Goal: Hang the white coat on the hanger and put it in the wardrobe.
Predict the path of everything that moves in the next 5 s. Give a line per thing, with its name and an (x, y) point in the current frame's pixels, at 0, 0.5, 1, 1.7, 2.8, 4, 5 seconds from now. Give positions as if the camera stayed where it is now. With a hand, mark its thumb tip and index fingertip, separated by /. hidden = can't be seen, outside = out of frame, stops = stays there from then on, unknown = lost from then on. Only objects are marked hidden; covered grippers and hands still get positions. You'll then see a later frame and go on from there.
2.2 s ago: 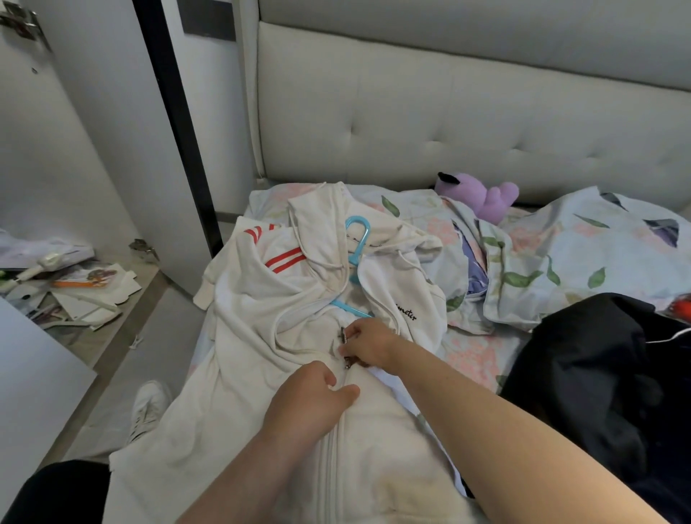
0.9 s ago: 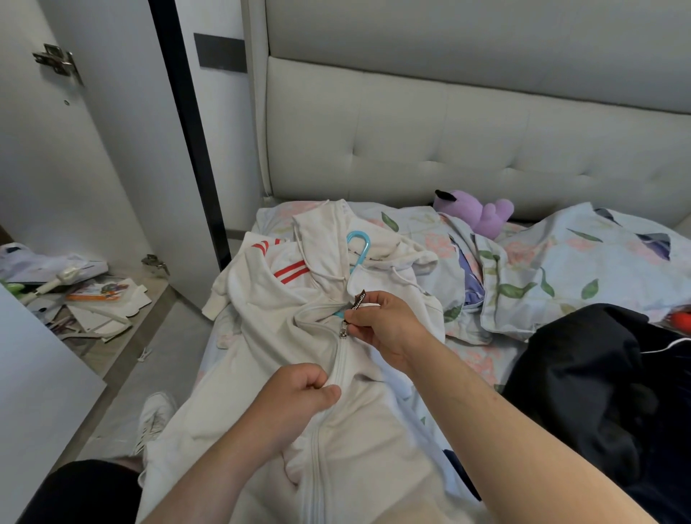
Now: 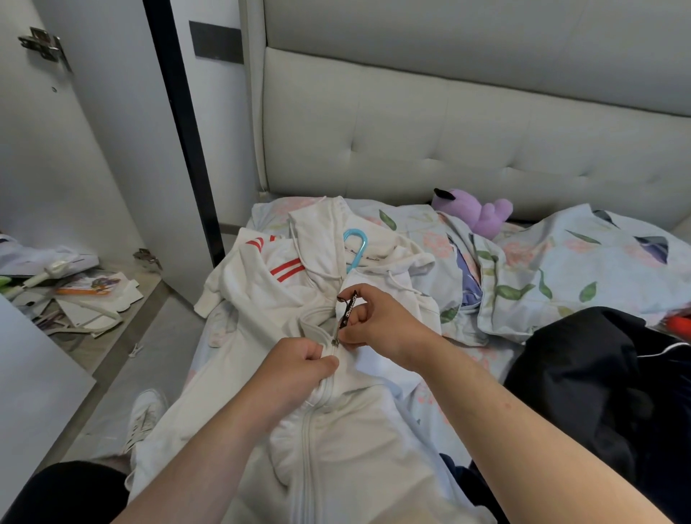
white zip-up hooded coat: (324, 394) (322, 393) (320, 386) (319, 384) (329, 366) (332, 359) (322, 377)
blue plastic hanger: (351, 268) (351, 268) (351, 268) (351, 268) (351, 268) (351, 268) (358, 303)
left hand: (333, 360)/(311, 368) (322, 391)/(295, 392) (322, 357)/(303, 360) (319, 371)/(292, 376) (348, 356)/(331, 358) (330, 269)/(308, 254) (322, 300)/(319, 289)
right hand: (342, 340)/(338, 306) (335, 346)/(337, 327) (334, 342)/(332, 335) (334, 331)/(335, 327) (370, 308)/(370, 302) (409, 261)/(410, 253) (401, 311)/(376, 303)

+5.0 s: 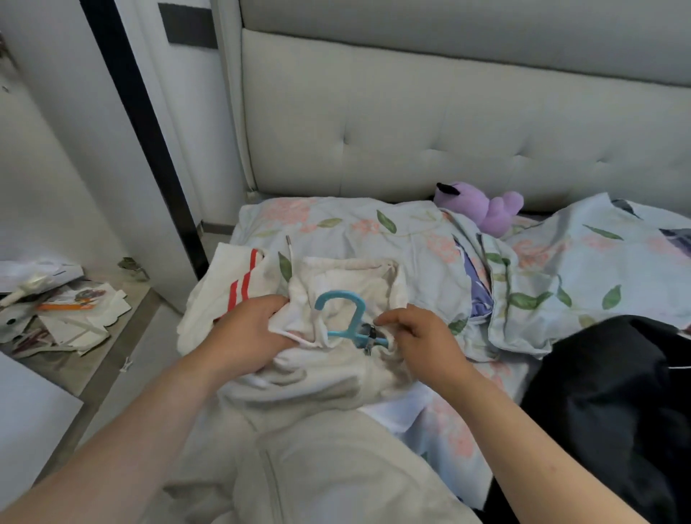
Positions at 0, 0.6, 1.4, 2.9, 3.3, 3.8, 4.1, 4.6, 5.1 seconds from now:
white zip-up hooded coat: (313, 421) (262, 403) (232, 298) hidden hidden outside outside outside hidden
blue plastic hanger: (352, 333) (328, 216) outside hidden hidden outside outside outside hidden
left hand: (309, 331)/(306, 315) (206, 215)/(205, 217) outside unknown
right hand: (404, 333)/(375, 326) (358, 251)/(369, 251) outside unknown

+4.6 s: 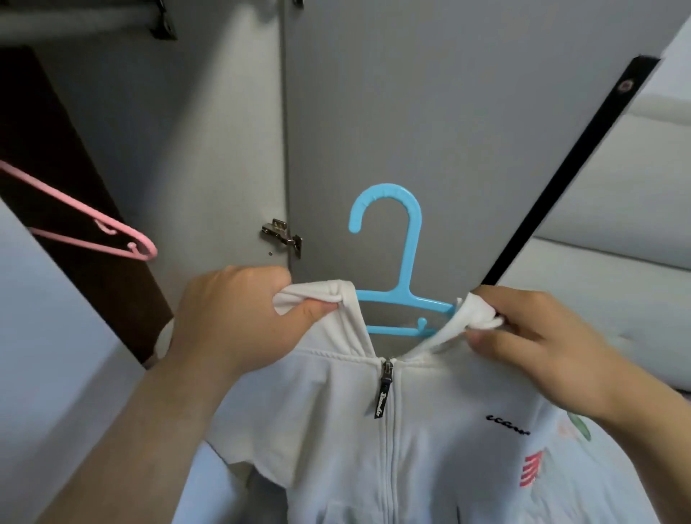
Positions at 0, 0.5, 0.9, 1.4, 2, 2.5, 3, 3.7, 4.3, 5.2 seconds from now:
white zip-up hooded coat: (383, 438) (376, 404) (373, 382) (386, 361) (326, 291) (304, 263) (281, 262) (203, 208) (176, 173) (178, 185)
blue plastic hanger: (402, 296) (423, 103) (411, 70) (439, 68) (335, 112) (294, 144) (288, 163) (206, 103) (161, 54) (153, 72)
left hand: (329, 293)/(255, 308) (289, 113)/(159, 139) (269, 80)/(165, 144) (311, 91)/(215, 129) (258, 125)/(227, 127) (230, 148)/(210, 157) (238, 151)/(209, 162) (54, 43)/outside (44, 9)/outside (44, 8)/outside
right hand: (460, 330)/(467, 336) (509, 179)/(549, 218) (513, 127)/(545, 188) (548, 154)/(578, 186) (379, 146)/(377, 130) (337, 162)/(349, 165) (337, 203)/(351, 209) (261, 131)/(265, 142) (215, 85)/(226, 101) (196, 90)/(214, 106)

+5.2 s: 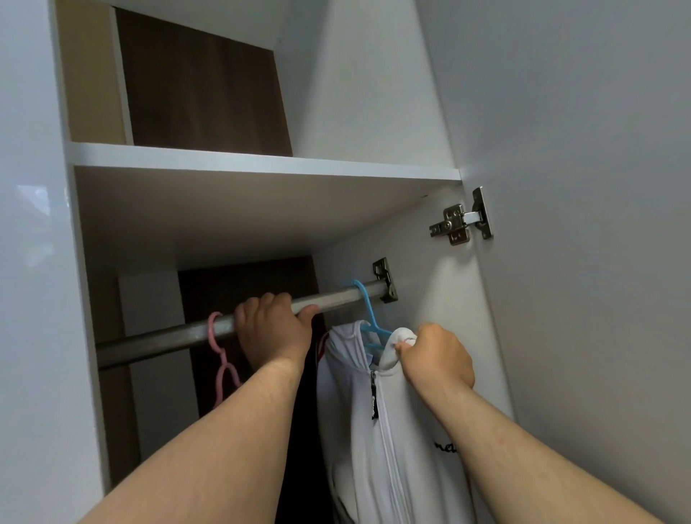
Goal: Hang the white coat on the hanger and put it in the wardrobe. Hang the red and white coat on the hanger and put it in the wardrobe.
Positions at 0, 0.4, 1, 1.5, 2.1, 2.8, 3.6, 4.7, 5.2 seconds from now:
white zip-up hooded coat: (391, 438) (394, 442) (420, 497) outside outside hidden hidden hidden hidden
blue plastic hanger: (375, 327) (384, 327) (387, 329) (389, 336) (389, 336) hidden hidden hidden hidden
left hand: (310, 299)/(289, 304) (310, 299)/(288, 305) (354, 365)/(315, 334) outside unknown
right hand: (407, 337)/(421, 349) (413, 338)/(425, 350) (415, 365)/(424, 340) outside/(413, 466) unknown

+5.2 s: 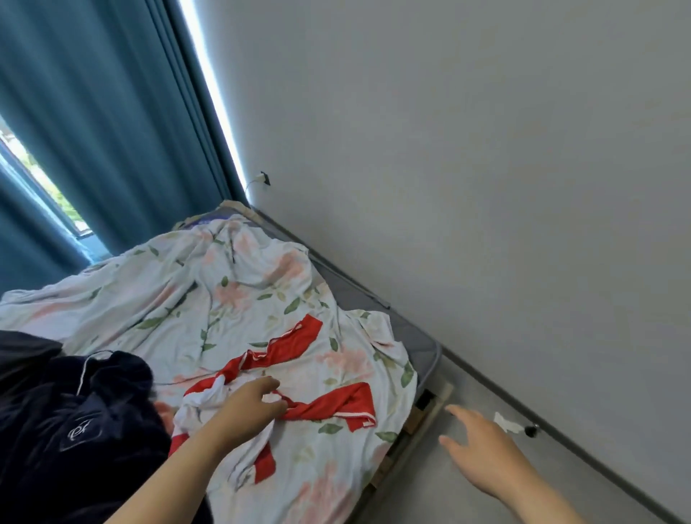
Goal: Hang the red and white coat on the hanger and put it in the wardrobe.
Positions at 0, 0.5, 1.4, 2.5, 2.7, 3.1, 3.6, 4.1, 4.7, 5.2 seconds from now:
red and white coat: (254, 405) (254, 405) (254, 405) (285, 403) (290, 394) (284, 389) (314, 382) (316, 377) (314, 387) (280, 354)
left hand: (286, 404)/(279, 382) (203, 445)/(202, 433) (187, 446)/(188, 445) (242, 421)/(232, 425) (268, 411)/(265, 409) (291, 402)/(294, 397) (298, 425)/(289, 424) (294, 415)/(294, 414) (269, 385)/(268, 385) (223, 341)/(225, 337)
right hand: (440, 432)/(445, 402) (361, 383)/(359, 371) (254, 382)/(249, 371) (306, 388)/(306, 390) (325, 384)/(320, 393) (272, 389)/(269, 380) (332, 342)/(326, 348) (355, 340)/(354, 338) (290, 354)/(294, 356) (265, 301)/(258, 307)

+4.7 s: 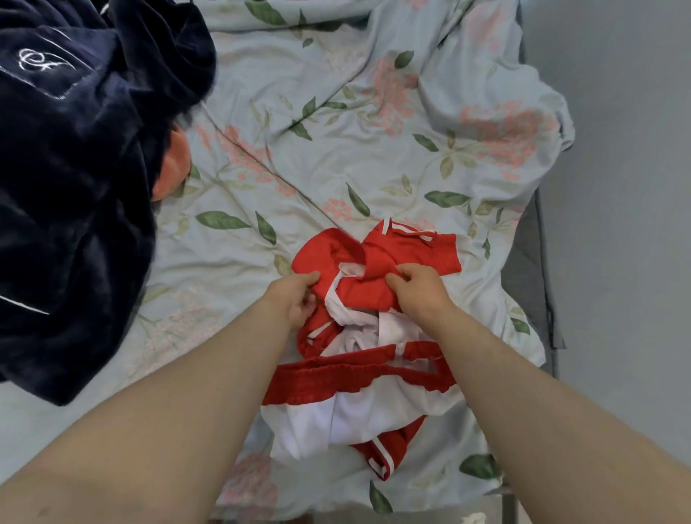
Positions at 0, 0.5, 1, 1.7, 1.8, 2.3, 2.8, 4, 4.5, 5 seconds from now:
red and white coat: (367, 346) (405, 313) hidden hidden hidden hidden hidden hidden hidden hidden
left hand: (321, 276)/(320, 276) (318, 159)/(331, 154) unknown
right hand: (387, 274)/(389, 288) (502, 181)/(480, 177) unknown

